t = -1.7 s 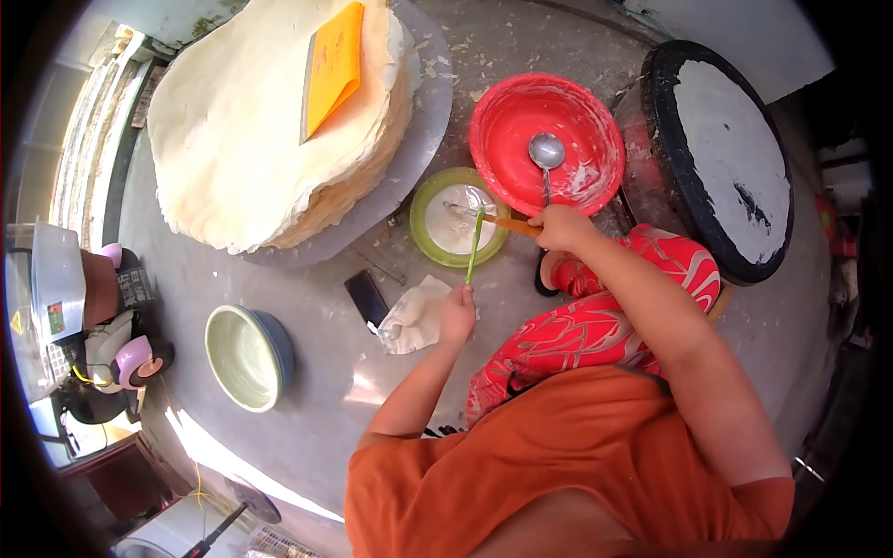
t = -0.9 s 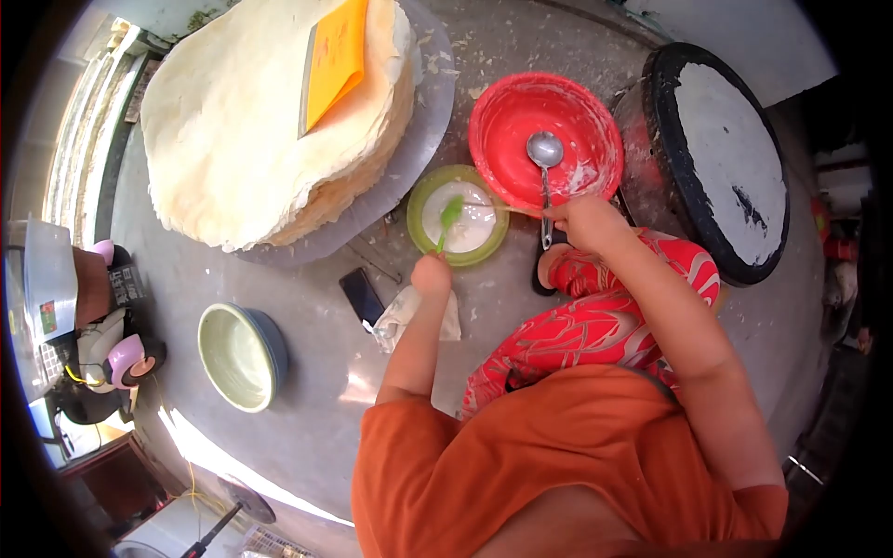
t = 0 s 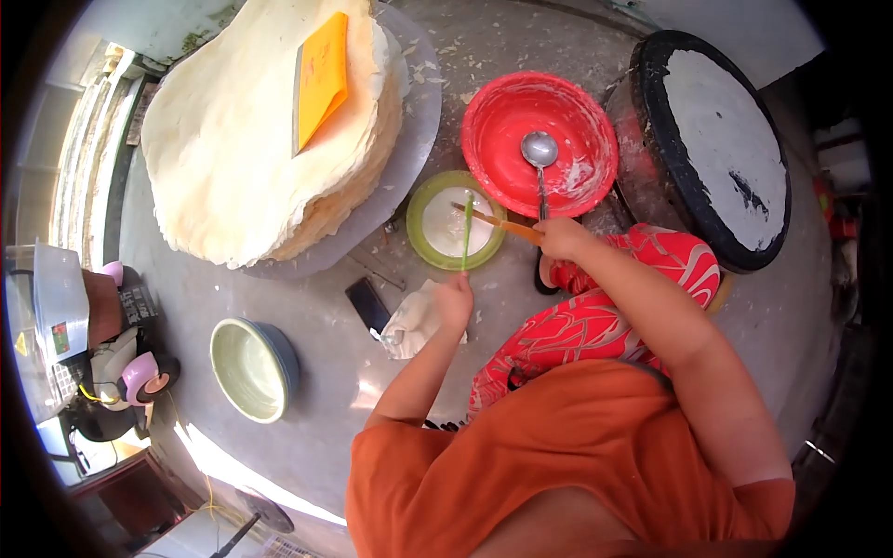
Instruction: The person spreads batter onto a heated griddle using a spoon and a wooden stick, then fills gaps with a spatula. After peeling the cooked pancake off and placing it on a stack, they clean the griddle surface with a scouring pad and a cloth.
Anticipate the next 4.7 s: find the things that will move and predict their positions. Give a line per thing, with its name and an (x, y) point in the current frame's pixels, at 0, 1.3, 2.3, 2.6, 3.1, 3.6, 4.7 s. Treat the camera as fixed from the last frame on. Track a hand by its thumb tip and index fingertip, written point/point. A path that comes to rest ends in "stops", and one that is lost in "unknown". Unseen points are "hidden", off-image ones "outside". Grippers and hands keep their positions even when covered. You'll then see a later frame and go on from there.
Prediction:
green silicone spatula: (467, 230) (464, 237) (464, 237) (464, 237) (496, 201) (581, 192) (569, 189)
long flat wooden stick: (516, 229) (733, 233) (719, 221) (716, 227) (699, 227) (653, 219) (660, 224)
metal ladle: (540, 166) (583, 155) (440, 249) (438, 240) (443, 234) stops
left hand: (459, 272)/(461, 281) (558, 208)/(551, 208) (443, 287)/(442, 291) (463, 278)/(454, 261) (485, 253)/(487, 250) (568, 211)/(568, 204) (547, 196)/(543, 194)
right hand: (545, 239)/(536, 231) (749, 313)/(750, 293) (738, 307)/(739, 288) (735, 311)/(737, 291) (723, 308)/(721, 294) (697, 302)/(693, 293) (697, 291)/(694, 282)

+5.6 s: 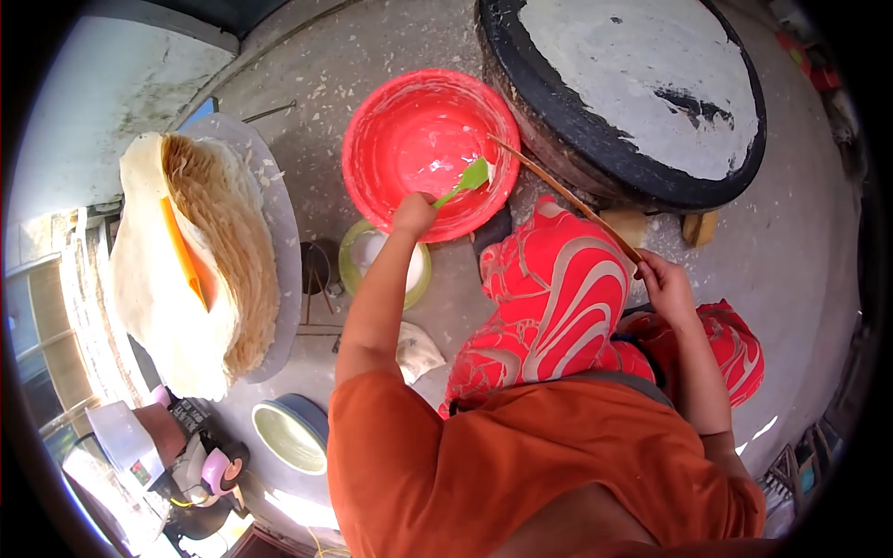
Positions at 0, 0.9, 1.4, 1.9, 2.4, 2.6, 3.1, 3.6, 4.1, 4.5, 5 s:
green silicone spatula: (459, 187) (460, 175) (450, 187) (460, 174) (446, 146) (480, 102) (646, 106) (627, 81) (608, 78) (617, 83) (615, 84)
long flat wooden stick: (572, 199) (571, 196) (568, 196) (561, 183) (607, 162) (660, 164) (718, 226) (705, 217) (736, 207) (749, 214) (755, 214)
left hand: (433, 208)/(437, 210) (425, 197)/(429, 191) (412, 199)/(415, 200) (426, 197)/(437, 192) (409, 182)/(420, 173) (434, 155)/(448, 143) (616, 126)/(611, 121) (609, 125)/(608, 120) (607, 121)/(613, 117) (613, 128)/(622, 124) (612, 127)/(621, 124)
right hand: (643, 265)/(638, 252) (642, 263)/(639, 250) (641, 261)/(636, 248) (641, 256)/(636, 239) (669, 275)/(664, 257) (688, 289)/(687, 267) (705, 305)/(724, 281) (700, 287)/(710, 263) (716, 280)/(726, 254) (726, 284)/(738, 261) (735, 272)/(741, 254)

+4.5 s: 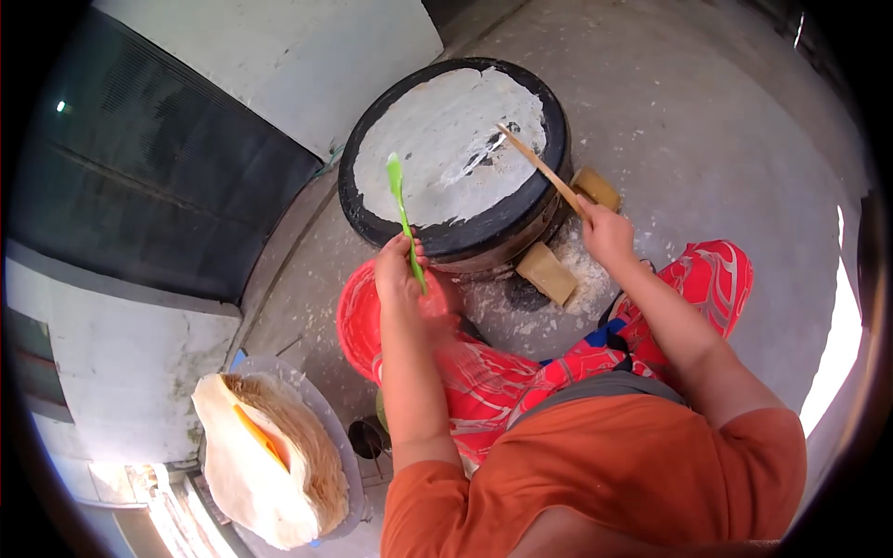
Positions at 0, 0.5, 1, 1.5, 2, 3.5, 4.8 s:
green silicone spatula: (402, 209) (401, 211) (402, 210) (402, 210) (405, 209) (398, 212) (369, 218)
long flat wooden stick: (546, 170) (565, 159) (531, 179) (523, 215) (566, 171) (542, 149) (441, 192)
right hand: (588, 223)/(577, 201) (597, 205)/(592, 190) (574, 215)/(567, 204) (583, 246)/(562, 228) (597, 220)/(592, 206) (572, 185)/(565, 176) (472, 212)/(462, 202)

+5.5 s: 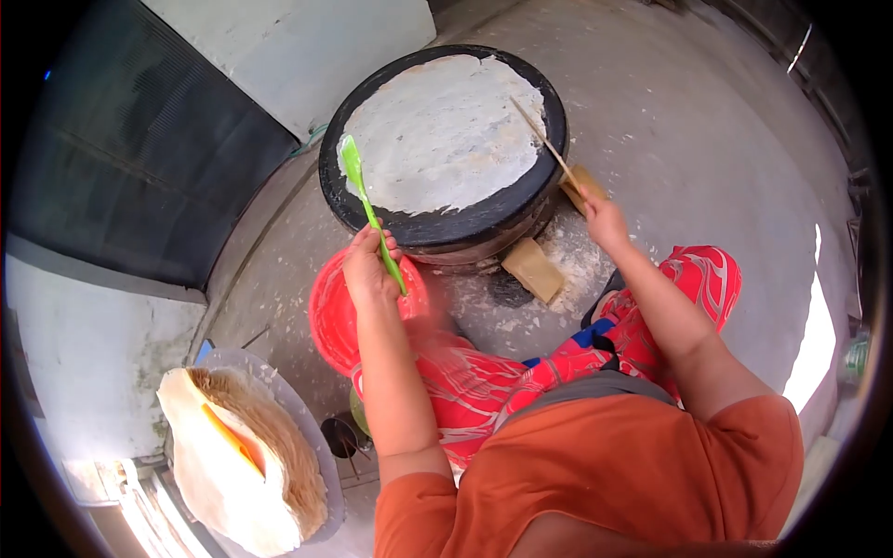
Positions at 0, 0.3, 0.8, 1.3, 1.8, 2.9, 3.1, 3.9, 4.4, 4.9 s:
green silicone spatula: (367, 204) (342, 206) (341, 331) (401, 337) (391, 303) (338, 271) (349, 199) (342, 258) (366, 346) (373, 352)
long flat wooden stick: (553, 152) (532, 202) (438, 259) (429, 263) (423, 263) (435, 208) (454, 170) (425, 171) (415, 164) (430, 180)
left hand: (373, 227)/(378, 219) (355, 238)/(358, 228) (352, 365)/(354, 354) (397, 355)/(397, 355) (397, 327)/(401, 326) (353, 301)/(350, 289) (351, 236)/(344, 219) (359, 303)/(357, 290) (382, 376)/(378, 366) (390, 379)/(388, 369)
right hand: (590, 195)/(585, 178) (563, 238)/(553, 219) (492, 277)/(475, 265) (508, 279)/(492, 267) (500, 278)/(486, 265) (514, 250)/(504, 234) (523, 230)/(515, 208) (474, 195)/(461, 184) (451, 182)/(440, 174) (459, 184)/(451, 187)

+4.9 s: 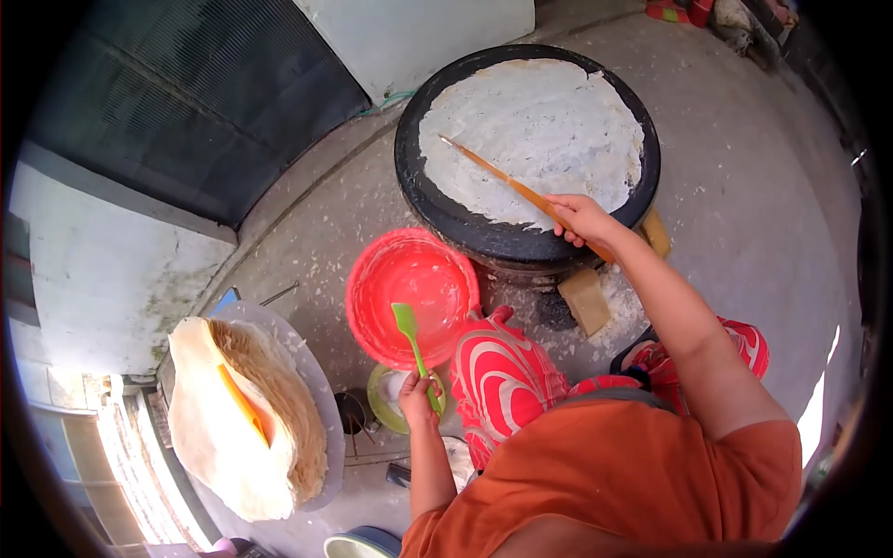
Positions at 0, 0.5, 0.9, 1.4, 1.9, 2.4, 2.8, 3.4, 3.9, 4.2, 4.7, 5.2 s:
green silicone spatula: (416, 347) (417, 352) (418, 353) (427, 346) (431, 335) hidden hidden hidden hidden hidden hidden (435, 324)
long flat wooden stick: (526, 193) (542, 146) (559, 183) (599, 168) (485, 299) (459, 307) stops
orange plastic scraper: (243, 403) (243, 403) (243, 403) (243, 403) (243, 403) (243, 403) (243, 403) (243, 403) (231, 394) (201, 400) (527, 301) (660, 143)
left hand: (427, 378)/(427, 368) (429, 381)/(427, 370) (429, 382)/(428, 371) (436, 367)/(435, 357) (434, 358)/(436, 355) (417, 385)/(419, 374) (415, 397)/(413, 381) (316, 420)/(288, 421) (251, 423)/(248, 427) (213, 448)/(199, 441) (504, 357)/(501, 325) (432, 372)/(411, 351)
right hand: (556, 207)/(545, 205) (571, 183)/(564, 170) (581, 204)/(571, 194) (616, 212)/(613, 197) (497, 312)/(483, 288) (572, 309)/(568, 310) (629, 250)/(626, 239) (607, 273)/(604, 273) (597, 300)/(595, 302) (566, 299)/(565, 294) (574, 308)/(568, 284) (671, 141)/(683, 127)

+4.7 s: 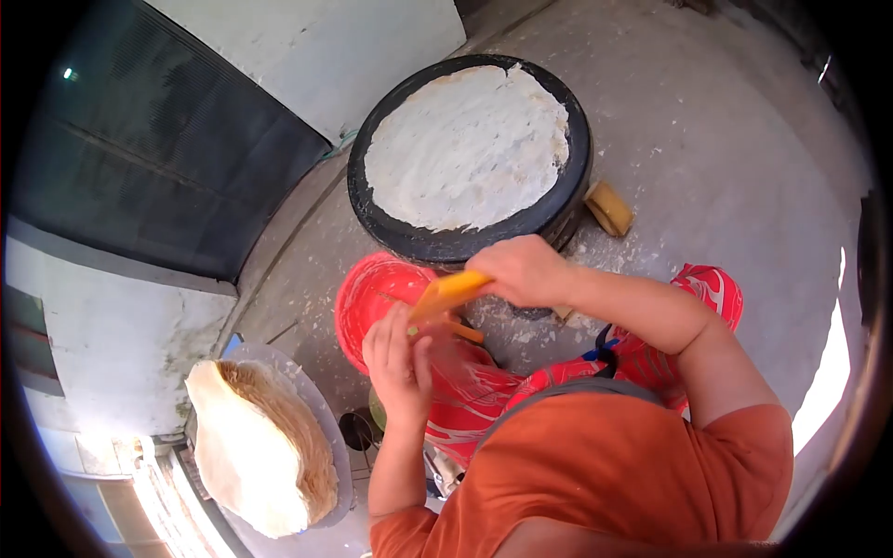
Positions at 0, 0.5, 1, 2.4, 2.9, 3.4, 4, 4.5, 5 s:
orange plastic scraper: (449, 294) (583, 117) (520, 52) (508, 171) (565, 165) (513, 250) (498, 222) (468, 215) (488, 160)
large thin white pancake: (466, 148) (466, 148) (466, 148) (466, 148) (466, 148) (466, 148) (465, 139) (465, 126) (467, 115)
left hand: (421, 343)/(402, 314) (382, 368)/(365, 353) (383, 320)/(367, 309) (387, 360)/(376, 346) (395, 357)/(384, 342) (401, 319)/(383, 296) (442, 211)/(442, 202) (433, 158)/(432, 157) (429, 122)/(428, 119)
right hand: (486, 292)/(475, 271) (593, 111)/(604, 94) (525, 46)/(525, 30) (526, 155)/(528, 138) (571, 163)/(585, 147) (547, 257)/(536, 237) (525, 223)/(514, 217) (480, 219)/(474, 214) (508, 164)/(504, 160)

